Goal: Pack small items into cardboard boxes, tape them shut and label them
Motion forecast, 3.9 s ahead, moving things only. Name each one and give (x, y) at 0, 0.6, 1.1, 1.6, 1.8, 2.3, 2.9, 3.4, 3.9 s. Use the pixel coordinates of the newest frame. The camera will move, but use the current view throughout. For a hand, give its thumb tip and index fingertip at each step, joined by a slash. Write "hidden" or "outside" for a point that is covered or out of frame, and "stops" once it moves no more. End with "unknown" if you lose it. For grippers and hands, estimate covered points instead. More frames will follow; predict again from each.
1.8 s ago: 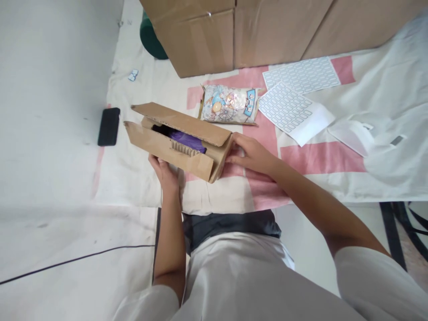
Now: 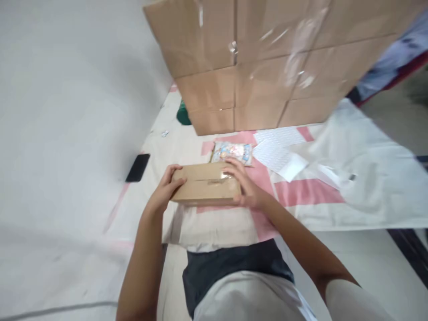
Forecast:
cardboard box with purple item: (206, 183) (238, 211) outside hidden hidden hidden hidden hidden hidden
green plastic jar: (184, 114) (184, 114) (184, 114) (184, 114) (184, 114) (178, 106) (187, 112) (167, 128) (167, 132)
long brown cardboard box: hidden hidden hidden hidden hidden (177, 87) (184, 86) (163, 97) hidden
left hand: (185, 179)/(179, 171) (209, 191)/(200, 165) (212, 186)/(210, 180) (207, 191)/(209, 186) (211, 196)/(210, 190) (163, 118)/(158, 109) (183, 110)/(176, 107) (174, 132)/(155, 126) (171, 136)/(154, 128)
right hand: (232, 204)/(220, 175) (268, 259)/(266, 227) outside (362, 70)/(333, 80) (301, 123)/(302, 130) (167, 115)/(165, 113) (177, 102)/(182, 97) (162, 114)/(158, 102) unknown

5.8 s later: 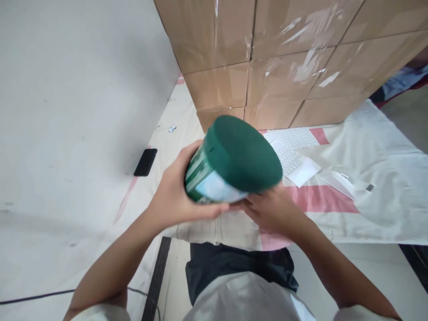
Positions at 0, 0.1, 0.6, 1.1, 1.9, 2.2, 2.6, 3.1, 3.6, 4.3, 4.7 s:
green plastic jar: hidden (235, 146) (239, 162) (251, 168) (244, 189) (244, 189) (244, 189) hidden hidden hidden hidden
long brown cardboard box: (235, 206) (229, 191) (239, 167) (244, 165) (245, 203) (244, 200) (244, 191) (243, 192) (244, 191) (248, 190) (247, 193)
right hand: (246, 201)/(233, 194) (255, 194)/(244, 186) (279, 179)/(272, 169) (278, 178)/(276, 173) (286, 222)/(323, 197) (289, 216)/(284, 216) (277, 208)/(292, 186) (278, 196)/(270, 185) (281, 201)/(268, 193) (355, 187)/(363, 189) (345, 182)/(354, 186)

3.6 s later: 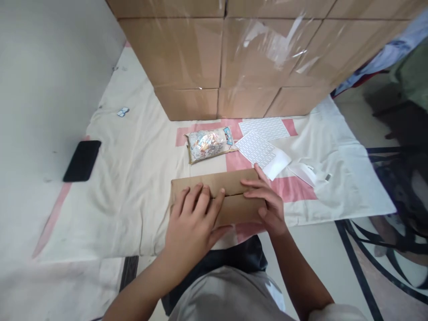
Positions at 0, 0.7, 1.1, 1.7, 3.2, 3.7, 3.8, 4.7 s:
left hand: (225, 222)/(221, 193) (221, 217)/(223, 190) (221, 218)/(220, 190) (216, 214)/(217, 190) (216, 210)/(214, 185) (218, 211)/(215, 186) stops
right hand: (260, 207)/(246, 196) (318, 177)/(323, 178) (310, 173)/(318, 176) (319, 172)/(322, 177) (337, 185)/(331, 169) (340, 185)/(335, 176) (343, 184)/(338, 178) (322, 182)/(329, 178)

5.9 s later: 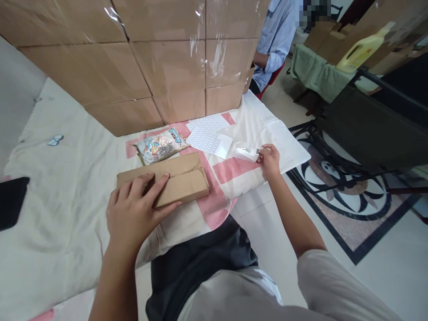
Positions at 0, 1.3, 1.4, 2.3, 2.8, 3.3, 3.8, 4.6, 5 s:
long brown cardboard box: (165, 183) (158, 178) (158, 179) (157, 201) (162, 187) (162, 182) (163, 182) (163, 185) (161, 185)
piece of clear tape: hidden hidden hidden (199, 222) (156, 198) (177, 173) (183, 173) stops
left hand: (176, 198)/(165, 175) (175, 200)/(166, 173) (175, 200)/(167, 173) (196, 233)/(195, 225) (137, 201)/(150, 204) (175, 176)/(174, 178) (182, 176)/(180, 173) (187, 175)/(184, 148) (184, 169)/(184, 150)
right hand: (260, 152)/(264, 148) (258, 154)/(262, 149) (258, 154)/(263, 150) (199, 235)/(204, 219) (188, 176)/(177, 157) (187, 174)/(177, 157) (189, 175)/(179, 154) (190, 176)/(177, 157) (191, 176)/(178, 159)

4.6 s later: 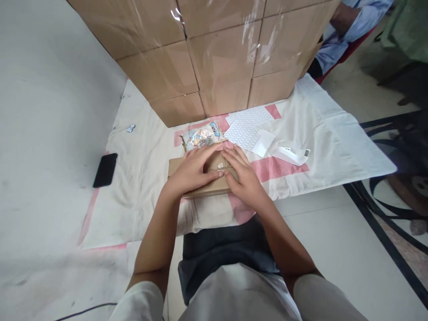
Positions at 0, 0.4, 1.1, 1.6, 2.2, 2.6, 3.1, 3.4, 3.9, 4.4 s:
long brown cardboard box: (202, 176) (200, 176) (204, 172) (203, 177) (178, 169) (172, 173) stops
sheet of blue-bordered labels: (251, 140) (251, 140) (249, 136) (248, 134) (253, 104) (249, 118) (239, 137) (240, 139) stops
piece of clear tape: (221, 166) (220, 165) (191, 157) stops
left hand: (225, 170)/(225, 143) (222, 164)/(224, 145) (218, 164)/(221, 145) (223, 173)/(226, 149) (207, 168)/(208, 145) (255, 152)/(255, 147) (253, 148)/(248, 144) (251, 147)/(248, 148) (250, 148)/(247, 149) (245, 146)/(246, 149)
right hand: (227, 172)/(218, 152) (228, 172)/(217, 153) (250, 137)/(255, 126) (256, 136)/(254, 131) (256, 122)/(256, 117) (253, 131)/(256, 127) (245, 148)/(243, 125) (245, 144)/(247, 122) stops

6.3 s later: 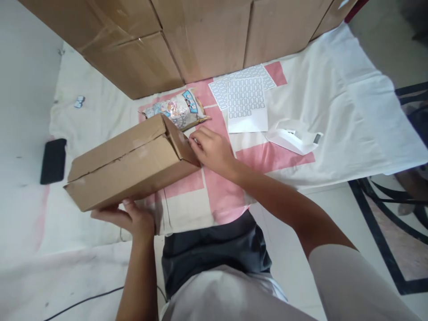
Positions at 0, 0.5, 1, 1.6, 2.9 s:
long brown cardboard box: (132, 162) (136, 162) (193, 186) outside hidden
right hand: (191, 138)/(191, 143) (201, 168)/(197, 169) (237, 231)/(236, 224) (357, 221)/(364, 204) outside

